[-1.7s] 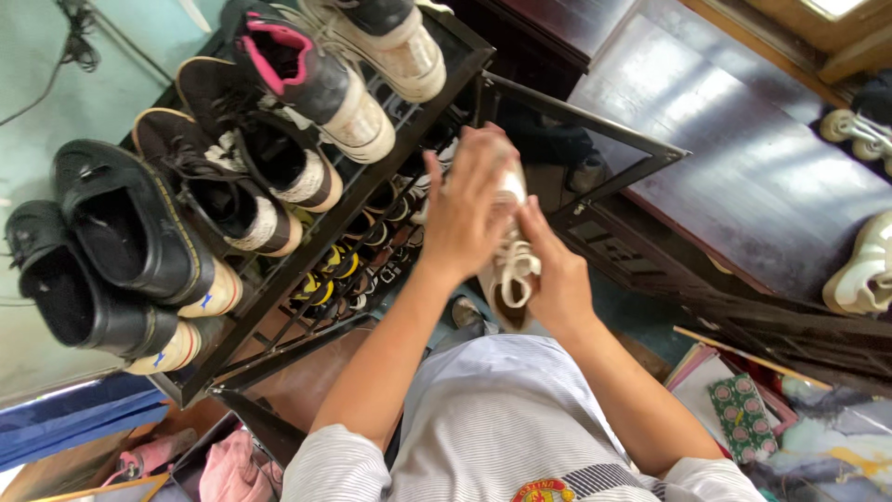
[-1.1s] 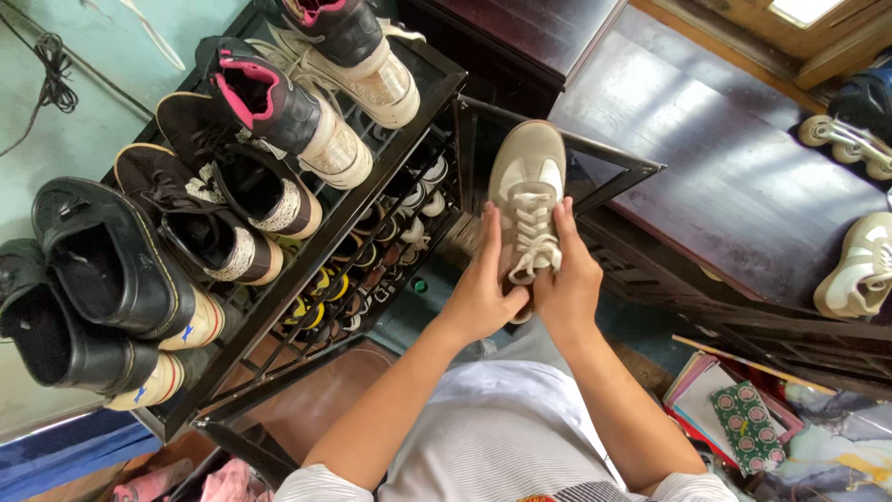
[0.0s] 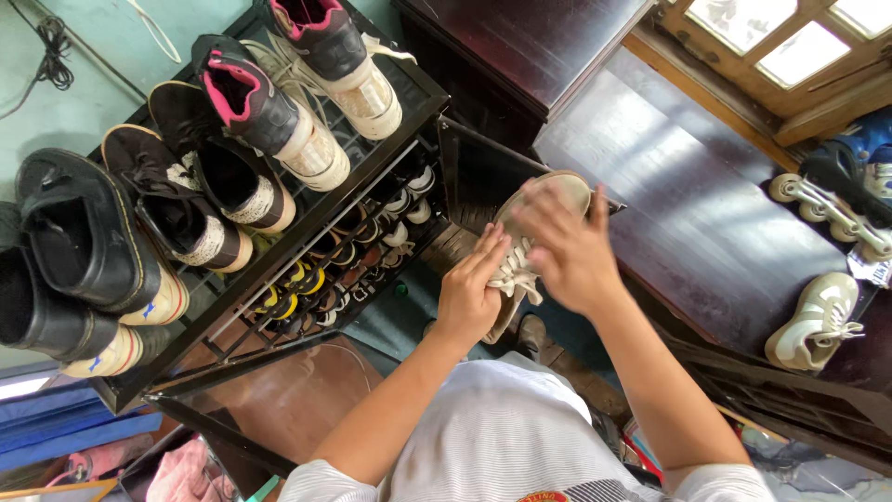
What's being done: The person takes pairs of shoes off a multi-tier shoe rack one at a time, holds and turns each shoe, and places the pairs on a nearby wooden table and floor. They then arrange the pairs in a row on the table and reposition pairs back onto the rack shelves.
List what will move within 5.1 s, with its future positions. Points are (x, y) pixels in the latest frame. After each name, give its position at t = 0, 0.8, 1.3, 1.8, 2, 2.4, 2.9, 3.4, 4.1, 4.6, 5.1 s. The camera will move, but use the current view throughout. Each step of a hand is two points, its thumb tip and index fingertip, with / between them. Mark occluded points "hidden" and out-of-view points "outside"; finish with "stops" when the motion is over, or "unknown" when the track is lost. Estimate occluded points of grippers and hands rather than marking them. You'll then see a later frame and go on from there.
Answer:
beige and white lace-up sneaker: (527, 251) (561, 199) (589, 181) (633, 224) (621, 238) (640, 213) (650, 212) (602, 207) (549, 219) (513, 199) (519, 181)
left hand: (487, 274)/(507, 234) (518, 251)/(527, 191) (556, 231)/(557, 181) (628, 236)/(624, 187) (631, 222)/(601, 170) (645, 255)/(600, 206) (665, 260)/(634, 202) (573, 264)/(566, 201) (510, 257)/(537, 209) (474, 233)/(493, 187) (476, 216)/(491, 168)
right hand: (527, 250)/(516, 208) (589, 249)/(597, 173) (588, 284)/(622, 199) (655, 260)/(642, 205) (648, 265)/(630, 212) (663, 241)/(661, 191) (661, 236)/(671, 192) (613, 274)/(607, 223) (568, 168)/(563, 129) (515, 217)/(510, 160) (529, 206)/(558, 145)

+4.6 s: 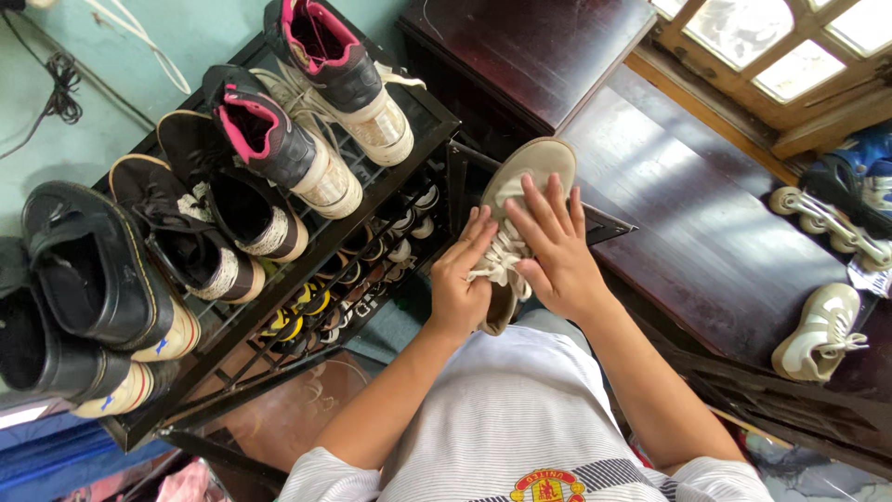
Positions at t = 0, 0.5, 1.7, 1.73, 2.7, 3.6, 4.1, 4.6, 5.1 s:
beige and white lace-up sneaker: (516, 230) (521, 213) (578, 213) (581, 219) (586, 242) (686, 211) (711, 237) (776, 233) (737, 236)
left hand: (477, 263)/(495, 219) (478, 246)/(493, 200) (530, 250)/(562, 200) (531, 251)/(565, 203) (534, 266)/(584, 232) (671, 277)/(702, 228) (724, 260)/(750, 211) (760, 298)/(764, 228) (689, 265)/(689, 229)
right hand: (518, 251)/(512, 194) (532, 239)/(559, 178) (588, 237)/(625, 181) (594, 236)/(630, 179) (605, 217)/(618, 174) (667, 250)/(704, 198) (699, 270)/(725, 230) (754, 264)/(789, 227) (735, 280)/(752, 235)

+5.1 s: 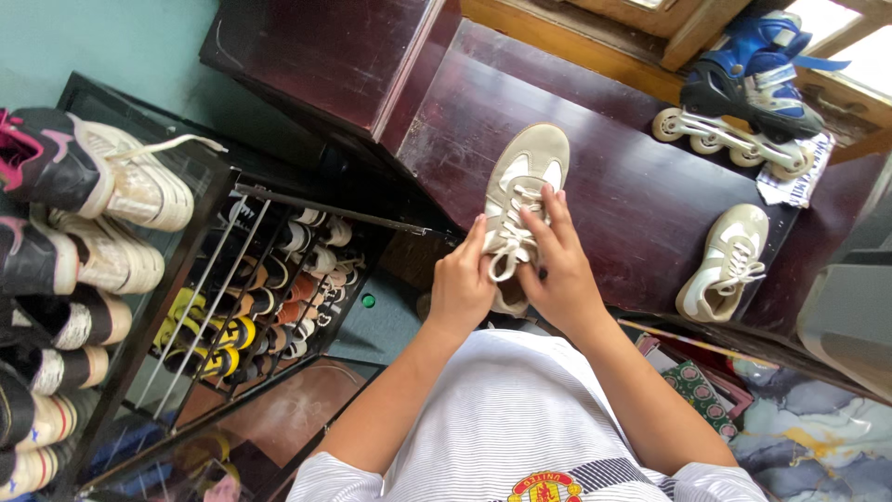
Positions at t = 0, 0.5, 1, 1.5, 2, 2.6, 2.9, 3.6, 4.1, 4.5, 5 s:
beige and white lace-up sneaker: (521, 212) (524, 249) (500, 258) (463, 289) (458, 287) (486, 276) (469, 296) (525, 295) (635, 296) (655, 284) (658, 323)
left hand: (486, 252)/(482, 212) (479, 278)/(492, 236) (452, 287)/(464, 247) (420, 312)/(430, 275) (412, 313)/(424, 276) (450, 317)/(455, 277) (456, 276)/(476, 240) (519, 297)/(533, 241) (598, 344)/(614, 278) (600, 312)/(621, 259) (606, 341)/(634, 301)
right hand: (523, 261)/(523, 213) (515, 244)/(507, 205) (526, 228)/(527, 191) (457, 291)/(456, 253) (477, 298)/(483, 253) (488, 323)/(498, 269) (474, 340)/(470, 295) (520, 326)/(534, 294) (636, 336)/(649, 302) (646, 348)/(665, 307) (658, 323)/(657, 281)

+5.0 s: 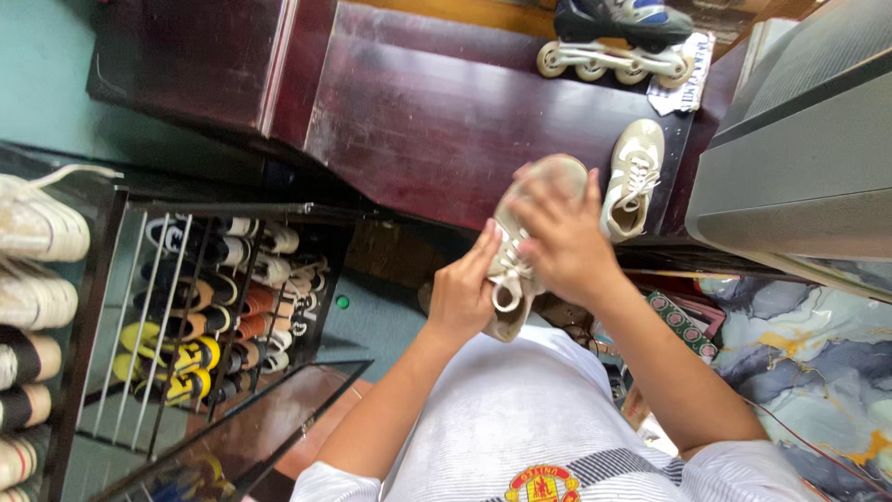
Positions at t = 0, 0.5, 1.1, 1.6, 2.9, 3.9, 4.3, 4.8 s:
beige and white lace-up sneaker: (525, 244) (513, 237) (451, 194) (435, 205) (449, 262) (514, 232) (483, 208) (506, 186)
left hand: (485, 272)/(498, 228) (467, 271)/(476, 225) (406, 242)/(397, 195) (390, 247)/(386, 203) (443, 265)/(462, 232) (459, 328)/(465, 259) (432, 245)/(435, 197) (469, 227)/(468, 177)
right hand: (523, 243)/(519, 206) (516, 227)/(516, 176) (426, 307)/(437, 239) (404, 307)/(437, 230) (440, 301)/(434, 268) (502, 286)/(497, 242) (401, 321)/(433, 268) (462, 285)/(514, 221)

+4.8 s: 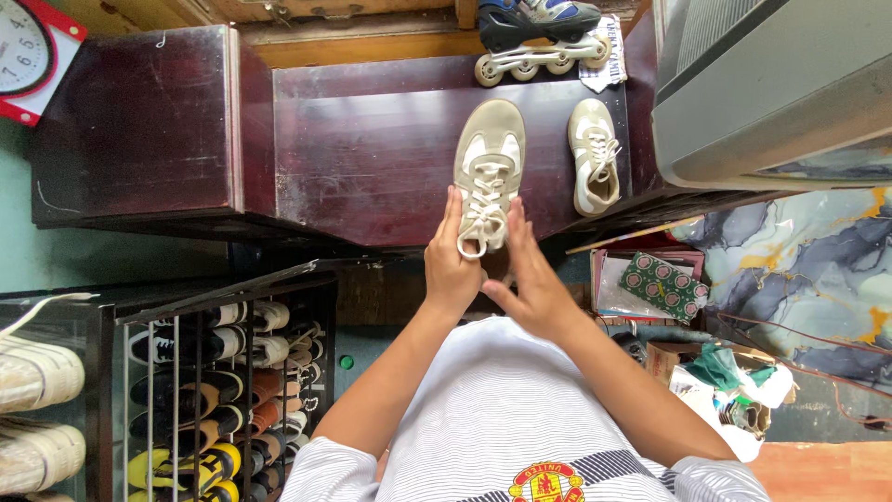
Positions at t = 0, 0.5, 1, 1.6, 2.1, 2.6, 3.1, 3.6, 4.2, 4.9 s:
beige and white lace-up sneaker: (486, 188) (510, 176) (533, 182) (547, 165) (552, 158) stops
left hand: (469, 232)/(454, 186) (504, 214)/(487, 174) (528, 205)/(519, 187) (541, 185)/(530, 169) (552, 178)/(542, 162) (515, 196)/(497, 179) (414, 256)/(383, 239) (293, 372)/(238, 372) (175, 499)/outside outside
right hand: (483, 286)/(513, 211) (533, 231)/(547, 197) (554, 198)/(558, 189) (546, 214)/(551, 178) (555, 215)/(564, 183) (544, 215)/(549, 179) (448, 240)/(430, 198) (350, 329)/(316, 289) (231, 438)/(169, 413) (62, 427)/outside

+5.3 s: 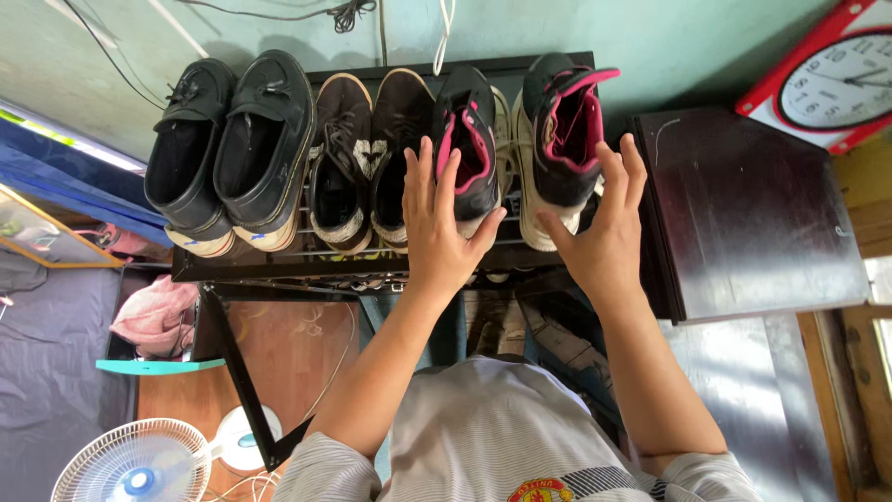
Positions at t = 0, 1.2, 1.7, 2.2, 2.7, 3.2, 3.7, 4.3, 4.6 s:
black sneaker with pink lining: (563, 128) (558, 239) (573, 378) (595, 455) outside outside outside outside outside
left hand: (501, 210)/(454, 152) (516, 322)/(503, 242) (503, 379)/(534, 346) (543, 439)/(577, 422) (591, 487)/(630, 473) outside outside outside outside
right hand: (540, 215)/(602, 145) (506, 338)/(526, 358) outside/(598, 440) (615, 480)/(658, 433) outside/(693, 492) outside outside outside outside

